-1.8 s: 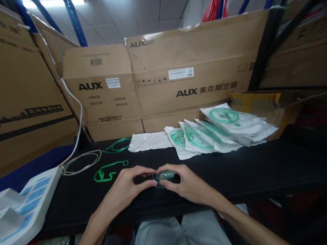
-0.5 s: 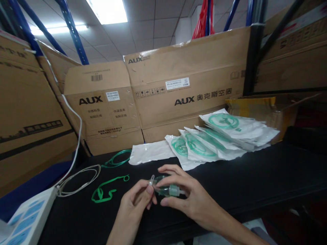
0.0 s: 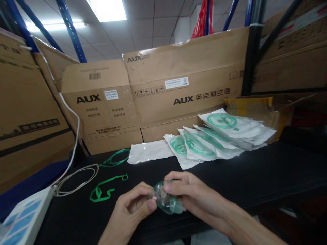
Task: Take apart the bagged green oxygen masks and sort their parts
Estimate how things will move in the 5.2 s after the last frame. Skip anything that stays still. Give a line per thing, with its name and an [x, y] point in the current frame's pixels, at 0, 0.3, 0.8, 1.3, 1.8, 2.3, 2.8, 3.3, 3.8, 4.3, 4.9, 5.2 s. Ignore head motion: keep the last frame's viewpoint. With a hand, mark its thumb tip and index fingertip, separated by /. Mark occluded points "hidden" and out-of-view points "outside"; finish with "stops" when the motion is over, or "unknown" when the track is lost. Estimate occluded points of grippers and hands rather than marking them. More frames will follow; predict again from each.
clear green oxygen mask: [166, 199] [167, 208] [167, 214] [163, 197] [164, 196] [166, 200] [166, 202] [171, 194] [163, 190] [165, 188] [157, 206] [158, 203]
left hand: [155, 202]/[157, 204] [153, 205]/[156, 209] [156, 195]/[156, 213] [152, 191]/[152, 196] [154, 189]/[153, 196] [154, 189]/[152, 200] [154, 190]/[154, 204] [161, 190]/[162, 206] [156, 185]/[158, 198] [152, 189]/[154, 203] [149, 200]/[153, 200] [147, 199]/[149, 206]
right hand: [165, 189]/[163, 188] [163, 198]/[160, 201] [159, 197]/[161, 203] [160, 189]/[158, 193] [160, 192]/[158, 195] [160, 194]/[157, 194] [160, 198]/[158, 196] [165, 181]/[165, 190] [156, 201]/[151, 183] [158, 199]/[155, 188] [156, 217]/[152, 201] [154, 224]/[150, 192]

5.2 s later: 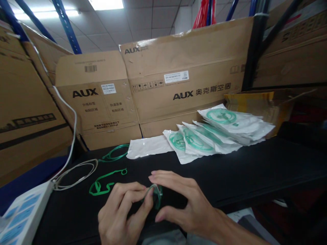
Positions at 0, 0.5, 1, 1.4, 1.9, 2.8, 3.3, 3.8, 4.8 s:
clear green oxygen mask: [156, 196] [159, 189] [162, 190] [168, 176] [164, 189] [165, 174] [167, 174] [166, 169] [167, 178]
green elastic strap: [104, 184] [104, 184] [104, 184] [108, 182] [134, 175] [160, 170] [164, 171] [161, 173] [167, 176]
left hand: [146, 192]/[148, 199] [153, 192]/[160, 182] [154, 185]/[160, 176] [118, 171]/[122, 166] [137, 169]/[137, 173] [161, 163]/[163, 164] [162, 166]/[163, 166] [162, 166]/[165, 163] [173, 177]/[170, 171]
right hand: [153, 216]/[148, 186] [159, 190]/[151, 191] [163, 176]/[155, 181] [170, 165]/[169, 176] [169, 178]/[161, 175] [168, 168]/[163, 171] [169, 171]/[162, 171] [170, 167]/[162, 169] [169, 172]/[168, 175]

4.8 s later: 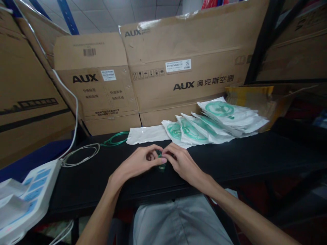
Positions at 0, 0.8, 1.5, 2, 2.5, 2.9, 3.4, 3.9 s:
clear green oxygen mask: [161, 161] [157, 159] [167, 159] [168, 159] [187, 139] [198, 134] [186, 132] [174, 141]
green elastic strap: [160, 157] [161, 155] [156, 162] [155, 161] [138, 131] [138, 125] [136, 135] [141, 142]
left hand: [166, 159]/[164, 155] [161, 160]/[160, 155] [141, 153]/[141, 157] [145, 170]/[140, 169] unknown
right hand: [164, 156]/[162, 158] [177, 152]/[178, 155] [166, 172]/[160, 146] [165, 173]/[161, 150] [182, 136]/[180, 138] [201, 126]/[199, 126] [192, 127]/[188, 125] [175, 133]/[171, 136]

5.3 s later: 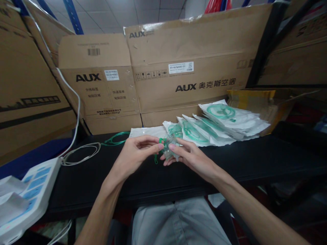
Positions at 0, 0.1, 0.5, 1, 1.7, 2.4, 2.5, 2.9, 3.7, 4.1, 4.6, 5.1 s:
clear green oxygen mask: [170, 149] [170, 149] [170, 150] [169, 151] [167, 154] [166, 155] [165, 154] [161, 152] [153, 148] [163, 146] [169, 147] [177, 144]
green elastic strap: [157, 152] [155, 156] [154, 158] [154, 161] [152, 168] [154, 157] [154, 156] [156, 152] [156, 145] [155, 150] [161, 162] [174, 155]
left hand: [165, 147]/[162, 144] [164, 146]/[161, 143] [164, 146]/[162, 145] [164, 149]/[158, 146] [167, 152]/[170, 143] [165, 155]/[170, 146] [165, 154]/[170, 146] [163, 153]/[166, 147] [154, 149]/[157, 144] [157, 144]/[160, 144] [160, 145]/[158, 152] [128, 136]/[130, 139]
right hand: [168, 147]/[163, 148] [170, 147]/[163, 148] [170, 146]/[162, 150] [170, 148]/[165, 156] [168, 149]/[167, 141] [169, 150]/[165, 151] [171, 149]/[165, 150] [179, 145]/[174, 147] [188, 138]/[183, 138] [171, 156]/[163, 135] [171, 153]/[166, 143] [175, 139]/[177, 145]

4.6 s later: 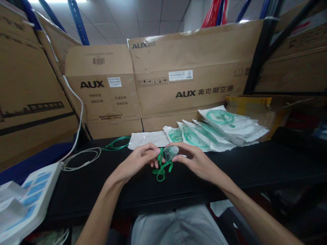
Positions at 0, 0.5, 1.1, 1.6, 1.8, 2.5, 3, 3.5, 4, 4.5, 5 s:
clear green oxygen mask: [170, 153] [178, 150] [181, 149] [144, 161] [132, 149] [176, 156] [160, 169] [171, 163] [176, 173] [173, 178] [171, 182]
green elastic strap: [162, 168] [174, 161] [177, 162] [143, 175] [132, 159] [182, 169] [167, 189] [180, 182] [183, 189] [182, 193] [175, 197]
coiled green oxygen tubing: [118, 143] [118, 143] [111, 156] [113, 164] [116, 186] [144, 170] [141, 165] [141, 166] [142, 167] [139, 171] [138, 170]
left hand: [161, 151]/[159, 157] [130, 141]/[131, 144] [121, 164]/[123, 164] [124, 169]/[123, 171] [129, 168]/[127, 169] [155, 183]/[152, 176] [151, 172]/[151, 173] [147, 184]/[157, 175] [144, 189]/[158, 176] [149, 190]/[159, 181] [153, 187]/[158, 181]
right hand: [172, 159]/[167, 149] [176, 145]/[178, 150] [178, 144]/[178, 146] [138, 154]/[142, 159] [130, 143]/[134, 148] [172, 149]/[174, 157] [157, 161]/[158, 168] [167, 158]/[170, 165] [168, 178]/[166, 173] [167, 183]/[162, 178] [165, 190]/[160, 183]

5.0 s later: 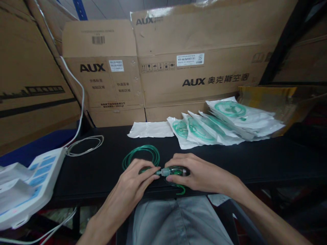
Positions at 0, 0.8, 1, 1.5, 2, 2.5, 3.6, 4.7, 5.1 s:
clear green oxygen mask: [175, 173] [176, 168] [177, 169] [179, 168] [177, 171] [174, 160] [167, 128] [180, 131] [188, 135]
green elastic strap: [179, 188] [182, 179] [182, 177] [193, 175] [190, 179] hidden [157, 130] [178, 136] [185, 137]
coiled green oxygen tubing: [141, 159] [145, 157] [145, 157] [147, 153] [148, 155] [151, 156] [159, 154] [181, 153] [188, 156]
empty white packaging bag: [151, 129] [151, 129] [151, 129] [151, 129] [151, 129] [151, 129] [151, 129] [151, 129] [145, 136]
left hand: [155, 176]/[161, 171] [164, 171]/[164, 172] [165, 171]/[166, 169] [164, 166]/[167, 161] [163, 165]/[167, 163] [159, 159]/[160, 159] [157, 137]/[155, 122] [170, 136]/[171, 131] [150, 141]/[145, 147]
right hand: [168, 180]/[163, 172] [173, 172]/[169, 165] [173, 172]/[172, 170] [170, 161]/[175, 172] [169, 165]/[176, 174] [172, 166]/[167, 157] [165, 137]/[161, 126] [178, 132]/[176, 135] [187, 133]/[185, 135]

